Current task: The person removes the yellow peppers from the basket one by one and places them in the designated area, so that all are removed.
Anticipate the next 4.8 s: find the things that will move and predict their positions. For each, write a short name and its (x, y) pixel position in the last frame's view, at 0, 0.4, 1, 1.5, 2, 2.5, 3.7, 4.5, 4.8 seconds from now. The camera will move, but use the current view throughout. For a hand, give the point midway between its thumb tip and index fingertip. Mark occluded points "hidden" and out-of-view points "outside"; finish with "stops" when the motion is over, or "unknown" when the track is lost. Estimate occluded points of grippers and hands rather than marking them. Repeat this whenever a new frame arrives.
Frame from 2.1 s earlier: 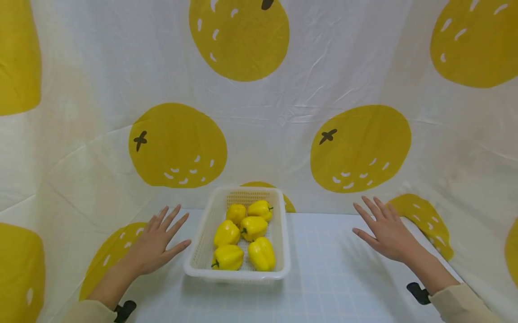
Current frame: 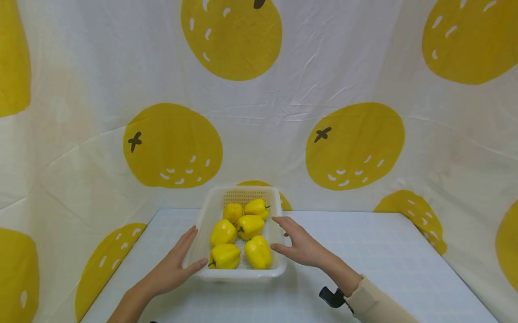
yellow bell pepper: (258, 252) (258, 252) (254, 252) (253, 252) (250, 248) (252, 240) (282, 220) (295, 214) (298, 214)
right hand: (270, 233) (257, 240) (247, 252) (249, 255) (246, 245) (252, 236) (284, 215) (297, 210) (301, 209)

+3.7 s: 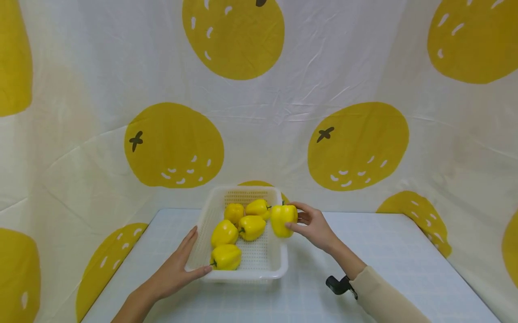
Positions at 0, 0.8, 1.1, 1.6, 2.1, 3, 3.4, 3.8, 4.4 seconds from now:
yellow bell pepper: (283, 221) (296, 215) (300, 215) (301, 217) stops
right hand: (286, 216) (299, 210) (303, 209) (303, 212) (302, 213) (307, 212) (310, 215) (313, 216) (307, 221)

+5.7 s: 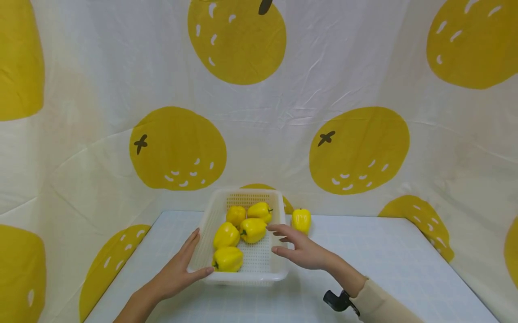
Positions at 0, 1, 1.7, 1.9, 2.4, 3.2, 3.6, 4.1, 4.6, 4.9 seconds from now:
yellow bell pepper: (228, 259) (228, 259) (228, 259) (229, 259) (233, 260) (243, 245) (257, 232) (276, 224) (296, 223) (304, 223)
right hand: (268, 241) (226, 257) (222, 264) (223, 264) (228, 263) (244, 238) (258, 224) (276, 218) (296, 217) (306, 217)

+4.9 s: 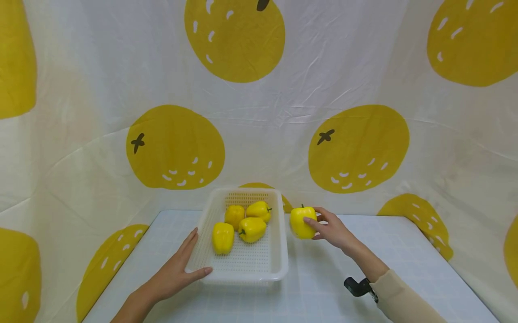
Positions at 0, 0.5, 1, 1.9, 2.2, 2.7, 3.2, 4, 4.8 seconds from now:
yellow bell pepper: (303, 223) (317, 220) (322, 219) stops
right hand: (305, 217) (318, 215) (326, 215) (330, 216) (332, 218) (336, 218) (338, 218) (315, 219) (275, 226)

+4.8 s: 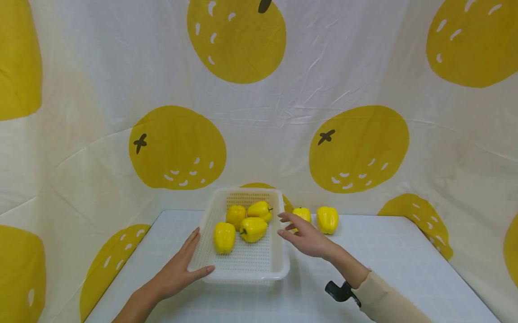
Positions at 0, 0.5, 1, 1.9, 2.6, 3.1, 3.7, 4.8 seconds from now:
yellow bell pepper: (224, 238) (224, 238) (224, 238) (220, 243) (218, 254) (221, 246) (240, 239) (288, 223)
right hand: (277, 226) (241, 236) (219, 235) (215, 244) (209, 254) (217, 241) (236, 236) (284, 221)

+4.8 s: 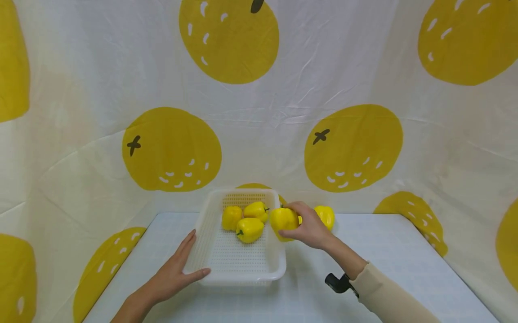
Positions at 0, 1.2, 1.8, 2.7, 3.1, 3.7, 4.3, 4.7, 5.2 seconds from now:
yellow bell pepper: (284, 223) (340, 217) (350, 215) stops
right hand: (280, 222) (339, 214) (351, 212) (349, 217) (351, 216) (353, 216) (354, 213) (334, 210) (308, 214)

